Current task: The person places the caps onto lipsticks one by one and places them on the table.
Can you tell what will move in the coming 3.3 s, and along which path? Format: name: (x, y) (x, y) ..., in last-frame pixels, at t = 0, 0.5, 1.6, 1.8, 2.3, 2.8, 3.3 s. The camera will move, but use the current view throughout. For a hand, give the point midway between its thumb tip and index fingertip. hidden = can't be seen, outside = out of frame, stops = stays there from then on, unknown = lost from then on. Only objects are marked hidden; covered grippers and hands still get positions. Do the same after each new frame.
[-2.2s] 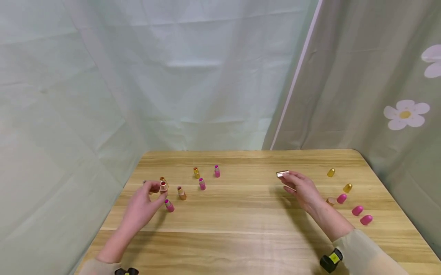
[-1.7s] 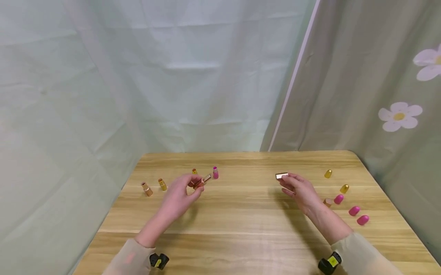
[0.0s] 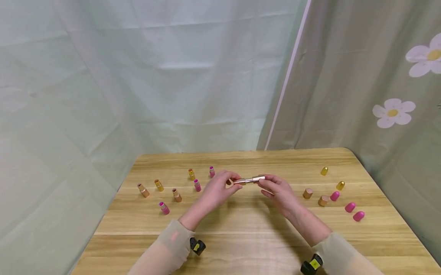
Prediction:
rose-gold lipstick cap: (259, 179) (254, 180) (255, 178) (256, 179) (265, 168) (264, 160) (262, 155)
rose-gold lipstick tube: (243, 181) (242, 182) (246, 186) (247, 187) (262, 177) (263, 166) (261, 161)
left hand: (235, 185) (236, 185) (239, 188) (239, 189) (241, 205) (240, 212) (238, 213)
right hand: (252, 179) (247, 181) (243, 185) (244, 185) (257, 172) (258, 163) (255, 158)

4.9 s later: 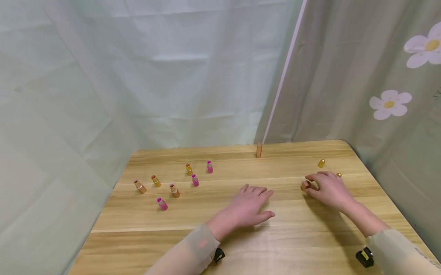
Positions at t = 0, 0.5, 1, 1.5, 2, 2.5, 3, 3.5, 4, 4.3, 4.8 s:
rose-gold lipstick cap: (305, 186) (304, 186) (304, 185) (293, 179) (272, 181) (272, 175) (273, 175) (278, 176) stops
left hand: (267, 203) (285, 206) (285, 205) (269, 200) (244, 199) (230, 202) (219, 194) (130, 162) (129, 185) (131, 188) (131, 189)
right hand: (299, 185) (298, 186) (297, 186) (287, 181) (266, 181) (265, 176) (267, 177) (271, 177) stops

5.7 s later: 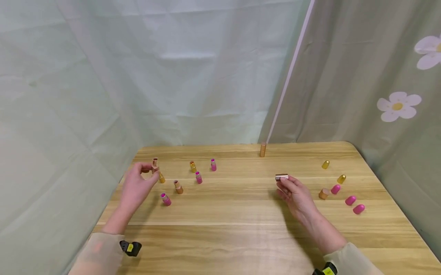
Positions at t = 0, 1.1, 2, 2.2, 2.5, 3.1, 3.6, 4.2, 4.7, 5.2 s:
rose-gold lipstick cap: (282, 177) (272, 180) (259, 180) (257, 181) (255, 182) (254, 183) (253, 184) (261, 175) (273, 161) (274, 151)
rose-gold lipstick tube: (155, 165) (235, 181) (243, 182) (243, 183) (243, 184) (243, 187) (245, 192) (256, 184) (272, 168) (273, 157)
left hand: (148, 170) (225, 183) (235, 185) (236, 185) (236, 186) (237, 189) (237, 194) (239, 194) (244, 203) (245, 205)
right hand: (276, 178) (265, 181) (252, 182) (250, 182) (249, 183) (248, 183) (248, 183) (251, 180) (267, 163) (268, 155)

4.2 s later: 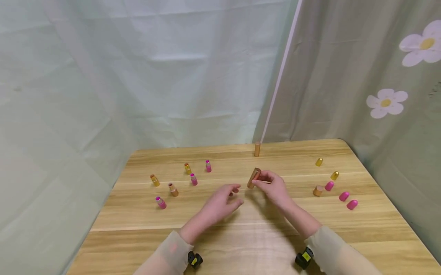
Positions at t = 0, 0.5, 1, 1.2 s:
rose-gold lipstick cap: (256, 174) (268, 160) (269, 150) (267, 147)
rose-gold lipstick tube: (251, 183) (267, 167) (267, 156) (266, 154)
left hand: (235, 194) (240, 203) stops
right hand: (247, 180) (261, 163) (262, 154) (262, 151)

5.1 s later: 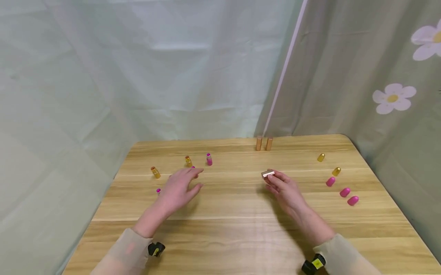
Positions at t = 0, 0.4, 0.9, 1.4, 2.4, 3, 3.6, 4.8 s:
rose-gold lipstick cap: (268, 173) (266, 173) (265, 174) (270, 174) (280, 173) (279, 172) (279, 173) (255, 179)
rose-gold lipstick tube: (173, 183) (173, 183) (174, 182) (190, 177) (233, 194) (232, 193) (233, 186) (244, 181)
left hand: (195, 178) (170, 171) (168, 184) (184, 180) (226, 197) (225, 198) (223, 190) (236, 184)
right hand: (261, 174) (259, 173) (258, 176) (263, 175) (273, 174) (272, 174) (272, 175) (248, 180)

